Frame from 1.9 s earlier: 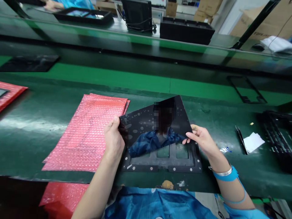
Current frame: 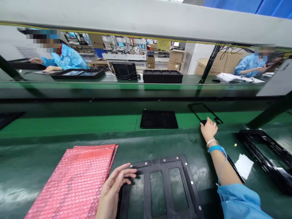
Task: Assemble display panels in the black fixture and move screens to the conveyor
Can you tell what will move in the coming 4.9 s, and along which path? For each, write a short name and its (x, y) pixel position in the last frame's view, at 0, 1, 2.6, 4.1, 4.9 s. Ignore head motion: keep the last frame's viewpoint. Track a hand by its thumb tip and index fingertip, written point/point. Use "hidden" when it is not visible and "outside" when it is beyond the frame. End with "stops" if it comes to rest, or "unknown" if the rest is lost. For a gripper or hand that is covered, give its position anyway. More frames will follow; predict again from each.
thin black plastic frame: (205, 114) (159, 202) (162, 193) hidden hidden
pink bubble wrap bag: (73, 184) outside outside stops
glossy black display panel: hidden (102, 171) hidden (180, 188) (173, 191)
left hand: (126, 171)/(129, 167) outside unknown
right hand: (203, 124)/(207, 119) (197, 213)/(179, 208) (190, 162)/(185, 161) (184, 178)/(188, 172) (181, 180)/(186, 172)

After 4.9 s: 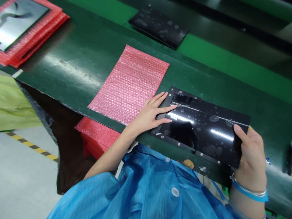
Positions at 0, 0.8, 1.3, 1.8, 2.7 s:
glossy black display panel: (205, 128) (198, 125) (188, 120) (193, 120) (200, 112)
left hand: (171, 122)/(176, 107) (174, 121)/(180, 108) (216, 166)/(222, 152) (212, 112)/(211, 104) (174, 79)/(165, 86)

